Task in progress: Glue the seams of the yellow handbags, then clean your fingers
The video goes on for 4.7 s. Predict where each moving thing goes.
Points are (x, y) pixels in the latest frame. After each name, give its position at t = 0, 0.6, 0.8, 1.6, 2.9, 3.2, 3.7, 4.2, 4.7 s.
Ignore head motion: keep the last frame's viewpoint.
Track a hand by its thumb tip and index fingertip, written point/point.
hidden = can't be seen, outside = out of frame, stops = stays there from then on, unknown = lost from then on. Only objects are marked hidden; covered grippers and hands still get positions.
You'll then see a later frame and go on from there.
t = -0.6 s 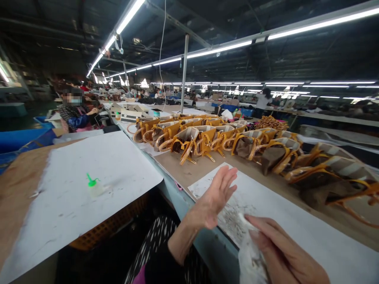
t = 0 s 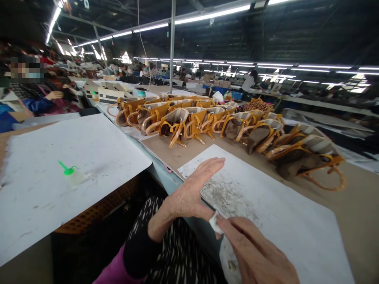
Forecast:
white wiping cloth: hidden (229, 254) (229, 248) (232, 258) (235, 266) (240, 263) (243, 276) (246, 271) (250, 282)
left hand: (224, 219)/(227, 164) (224, 220)/(226, 172) (229, 224)/(232, 179) (227, 226)/(226, 175) (230, 238)/(230, 179) (239, 266)/(240, 187) (238, 257)/(241, 190) (241, 254)/(246, 202) (242, 242)/(242, 194)

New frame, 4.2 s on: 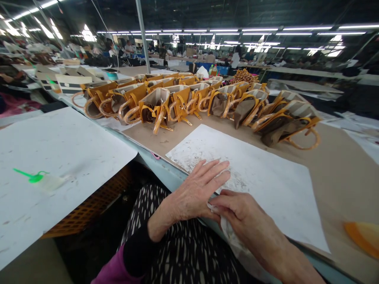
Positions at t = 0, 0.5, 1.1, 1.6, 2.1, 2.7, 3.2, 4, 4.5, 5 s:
white wiping cloth: (232, 239) (235, 248) (243, 247) (235, 246) (249, 246) (240, 243) (250, 236) (206, 216) (182, 205) (174, 200)
left hand: (228, 223)/(231, 175) (227, 214)/(226, 168) (234, 221)/(230, 189) (233, 214)/(229, 185) (236, 221)/(232, 196) (231, 207)/(237, 201) (238, 227)/(232, 202) (174, 194)/(208, 158) (208, 181)/(217, 163) (174, 166)/(212, 159)
right hand: (214, 204)/(215, 224) (224, 213)/(214, 211) (224, 199)/(226, 215) (216, 209)/(209, 218) (228, 199)/(230, 216) (218, 209)/(217, 221) (231, 208)/(231, 214) unknown

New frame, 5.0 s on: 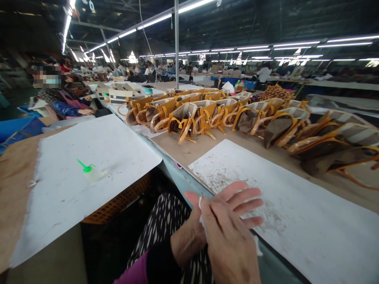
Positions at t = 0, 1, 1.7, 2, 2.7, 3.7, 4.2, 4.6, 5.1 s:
white wiping cloth: (203, 217) (258, 208) (224, 202) (206, 225) (193, 227) (217, 214) (234, 214) (235, 204) (228, 203)
left hand: (205, 182)/(243, 180) (196, 181)/(247, 189) (197, 188)/(245, 188) (191, 173)/(233, 177) (195, 171)/(222, 173) (194, 170)/(223, 168) (197, 171)/(229, 172) (196, 170)/(228, 172) (195, 170)/(225, 170)
right hand: (213, 222)/(201, 203) (281, 221)/(266, 193) (234, 220)/(225, 201) (212, 248)/(201, 229) (201, 246)/(191, 228) (230, 225)/(220, 209) (241, 224)/(230, 205) (246, 223)/(233, 198) (238, 224)/(229, 200)

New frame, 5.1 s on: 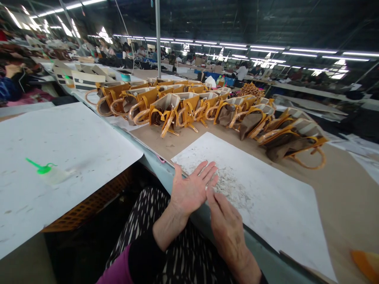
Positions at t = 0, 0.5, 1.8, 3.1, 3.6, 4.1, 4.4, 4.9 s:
white wiping cloth: (208, 191) (193, 212) (211, 201) (223, 224) (232, 233) (229, 231) (227, 232) (220, 236)
left hand: (178, 163)/(206, 161) (175, 161)/(203, 160) (212, 186)/(220, 189) (282, 262)/(291, 264) (280, 271)/(287, 273) (268, 267)/(274, 278) (270, 264)/(274, 275) (268, 242)/(274, 258)
right hand: (216, 209)/(209, 189) (202, 217)/(193, 202) (281, 205)/(237, 194) (305, 214)/(260, 183) (307, 215)/(263, 187) (307, 214)/(264, 190) (308, 215)/(264, 190) (301, 213)/(260, 189)

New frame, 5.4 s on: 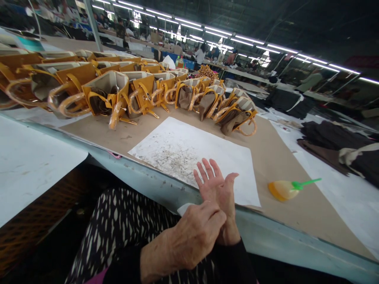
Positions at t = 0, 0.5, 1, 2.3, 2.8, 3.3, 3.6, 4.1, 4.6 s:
white wiping cloth: (184, 209) (182, 211) (220, 203) hidden (183, 209) (186, 209) (183, 210) (178, 213) (182, 212)
left hand: (218, 222)/(220, 230) (216, 217)/(220, 225) (217, 200)/(223, 209) (217, 216)/(221, 224) (213, 224)/(217, 228) (218, 222)/(221, 229) (214, 210)/(218, 220) (213, 216)/(217, 224) (209, 230)/(212, 234)
right hand: (238, 170)/(211, 161) (239, 171)/(216, 161) (242, 174)/(213, 160) (244, 173)/(218, 163) (239, 173)/(215, 164) (240, 173)/(214, 163) (241, 173)/(216, 163) (243, 174)/(218, 164) (249, 172)/(224, 163)

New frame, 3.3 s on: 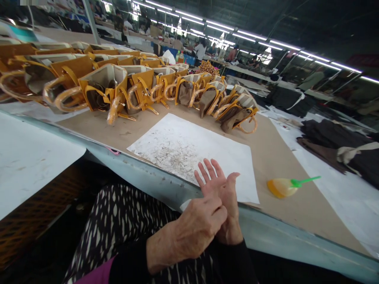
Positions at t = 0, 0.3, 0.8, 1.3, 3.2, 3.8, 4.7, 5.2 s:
white wiping cloth: (185, 205) (182, 207) (177, 209) (182, 209) (199, 210) (200, 209) hidden hidden
left hand: (218, 218)/(220, 225) (214, 207)/(218, 216) (213, 213)/(217, 220) (209, 226)/(211, 230) (248, 229)/(258, 240) (244, 234)/(253, 244) (194, 157)/(201, 164) (190, 146)/(199, 153)
right hand: (241, 170)/(214, 160) (242, 170)/(216, 160) (244, 171)/(218, 161) (250, 169)/(225, 160) unknown

